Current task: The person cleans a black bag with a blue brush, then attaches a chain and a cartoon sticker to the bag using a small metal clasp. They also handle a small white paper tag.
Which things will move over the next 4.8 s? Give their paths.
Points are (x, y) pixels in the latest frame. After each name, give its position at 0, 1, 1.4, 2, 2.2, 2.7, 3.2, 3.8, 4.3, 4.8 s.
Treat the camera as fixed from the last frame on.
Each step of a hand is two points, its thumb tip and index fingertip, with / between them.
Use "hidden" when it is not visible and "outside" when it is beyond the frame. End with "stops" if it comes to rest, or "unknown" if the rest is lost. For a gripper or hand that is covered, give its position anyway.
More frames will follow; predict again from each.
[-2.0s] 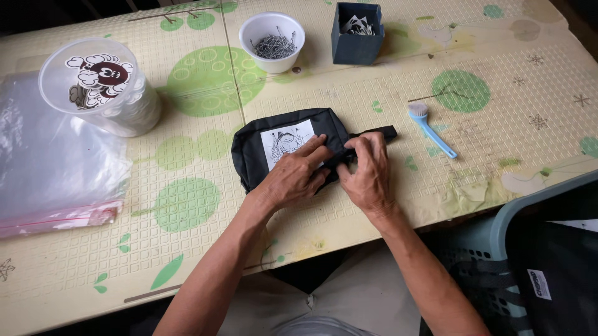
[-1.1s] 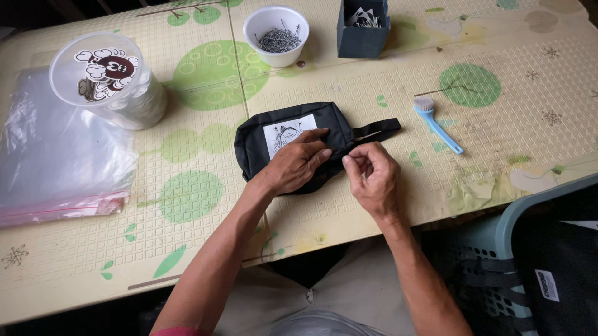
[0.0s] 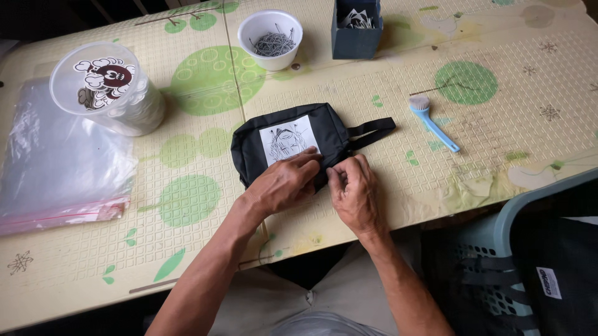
left hand: (312, 184)/(314, 175) (319, 176)/(316, 169) (319, 176)/(325, 163) (316, 174)/(318, 169) (315, 171)/(316, 169) (318, 167)/(314, 169) (322, 171)/(320, 174) (326, 176)/(319, 163) (306, 168)/(291, 131) (308, 159)/(296, 121)
right hand: (331, 170)/(338, 174) (340, 169)/(346, 163) (342, 164)/(339, 160) (333, 176)/(338, 169) (329, 176)/(338, 169) (328, 171)/(334, 172) (343, 169)/(348, 176) (338, 152)/(342, 145) (299, 147)/(299, 123) (302, 145)/(295, 126)

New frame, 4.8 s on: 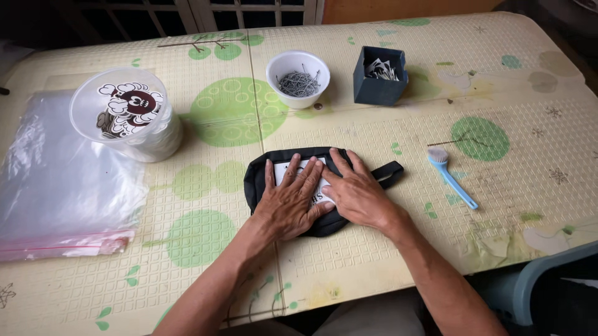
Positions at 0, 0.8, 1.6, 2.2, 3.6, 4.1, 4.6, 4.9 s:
small metal safety pin: hidden hidden hidden (318, 80) (285, 157) stops
left hand: (332, 206)/(320, 165) (334, 202)/(319, 161) (329, 198)/(317, 158) (290, 148)/(284, 147) (281, 150)/(271, 151) (282, 150)/(269, 152) (280, 154)/(268, 153) (282, 156)/(269, 154)
right hand: (323, 189)/(316, 168) (384, 57)/(381, 55) (310, 83)/(309, 85) (323, 79)/(325, 78) (284, 159)/(284, 159) (283, 163)/(285, 162) (285, 163)/(286, 161) (291, 149)/(288, 154)

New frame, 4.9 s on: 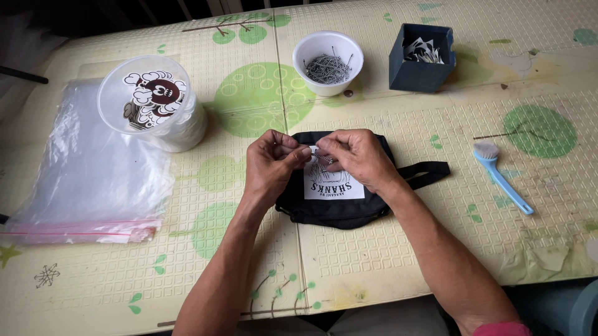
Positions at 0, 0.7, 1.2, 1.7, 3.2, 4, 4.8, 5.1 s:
small metal safety pin: (314, 149) (317, 149) (380, 126) (393, 203) (392, 204) stops
left hand: (310, 148)/(296, 146) (317, 152)/(304, 149) (353, 194)/(350, 183) (373, 216)/(375, 201) (378, 205)/(380, 204) (382, 201)/(382, 198) (380, 203)/(377, 197) (379, 202)/(375, 197)
right hand: (319, 141)/(316, 146) (323, 148)/(320, 152) (386, 123)/(389, 129) (402, 202)/(401, 208) (396, 206)/(395, 209) (394, 206)/(393, 210) (393, 205)/(393, 207) (395, 204)/(394, 202)

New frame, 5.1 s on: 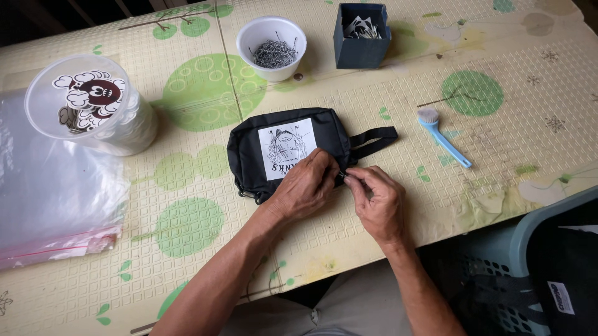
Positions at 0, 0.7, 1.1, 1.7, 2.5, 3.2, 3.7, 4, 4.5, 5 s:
black zip pouch with white printed patch: (289, 153) (288, 153) (286, 156) (280, 154) (280, 154) (281, 154) (285, 145) (287, 138) (287, 133) (289, 131)
skull-and-crossbones cartoon sticker: hidden hidden hidden (81, 95) (84, 94) (174, 122) (307, 153) (308, 141) (307, 155) (307, 164)
small metal safety pin: (342, 175) (336, 169) (327, 161) hidden hidden hidden hidden hidden hidden hidden
small black-and-white paper tag: hidden hidden hidden (328, 158) (327, 163) (333, 164) (338, 165) stops
left hand: (335, 175)/(332, 171) (333, 166)/(329, 171) (323, 161)/(324, 154) (267, 124)/(257, 118) (85, 98)/(51, 97) (160, 104)/(171, 93) (310, 147)/(312, 137) (312, 141)/(316, 128) (307, 158)/(314, 153) (306, 166)/(314, 159)
right hand: (348, 173)/(347, 172) (339, 170)/(338, 170) (330, 160)/(331, 165) (309, 164)/(317, 164) (315, 162)/(317, 166) (316, 162)/(318, 165) (320, 159)/(324, 162) (323, 156)/(325, 160) stops

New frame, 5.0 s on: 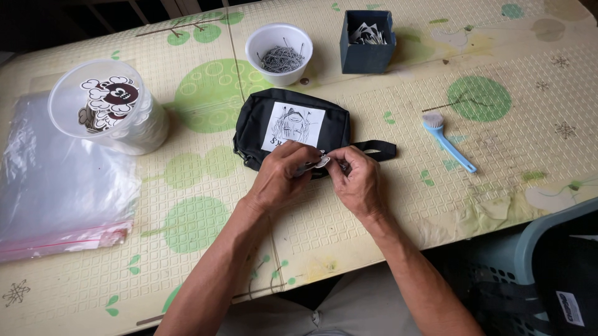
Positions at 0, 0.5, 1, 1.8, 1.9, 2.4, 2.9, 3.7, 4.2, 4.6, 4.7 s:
black zip pouch with white printed patch: (293, 133) (293, 133) (294, 134) (294, 135) (290, 142) (271, 169) stops
skull-and-crossbones cartoon sticker: (309, 166) (311, 167) (313, 166) (308, 170) (307, 175) (301, 199) (300, 200) (297, 200) (295, 198) stops
small black-and-white paper tag: (344, 166) (343, 167) (343, 167) (343, 168) (343, 171) (331, 199) (329, 204) (325, 211) (320, 208) (320, 203) hidden
left hand: (309, 168)/(317, 161) (318, 161)/(316, 141) (318, 154)/(316, 146) (256, 140)/(239, 126) (249, 150)/(234, 136) (296, 195)/(302, 183) (308, 199)/(307, 185) (311, 195)/(305, 182) (309, 194)/(304, 180) stops
right hand: (327, 156)/(328, 158) (326, 157)/(326, 159) (327, 156)/(325, 157) (324, 161)/(322, 163) (324, 165)/(323, 167) (311, 192)/(310, 195) (313, 192)/(314, 195) (327, 207)/(323, 203) (321, 203)/(319, 206) (322, 192)/(319, 195) (320, 190)/(319, 193)

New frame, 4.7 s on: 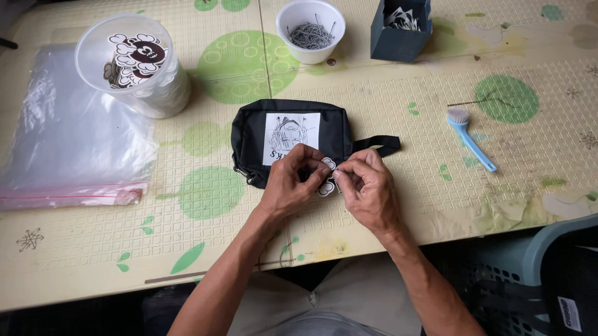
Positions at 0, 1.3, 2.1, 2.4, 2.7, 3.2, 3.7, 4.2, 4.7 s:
right hand: (339, 171)/(338, 174) (332, 179)/(335, 178) (330, 178)/(335, 179) (330, 177)/(335, 179) (328, 178)/(334, 180) (331, 176)/(333, 175) (333, 175)/(334, 176) (339, 173)/(334, 171) (336, 190)/(334, 186)

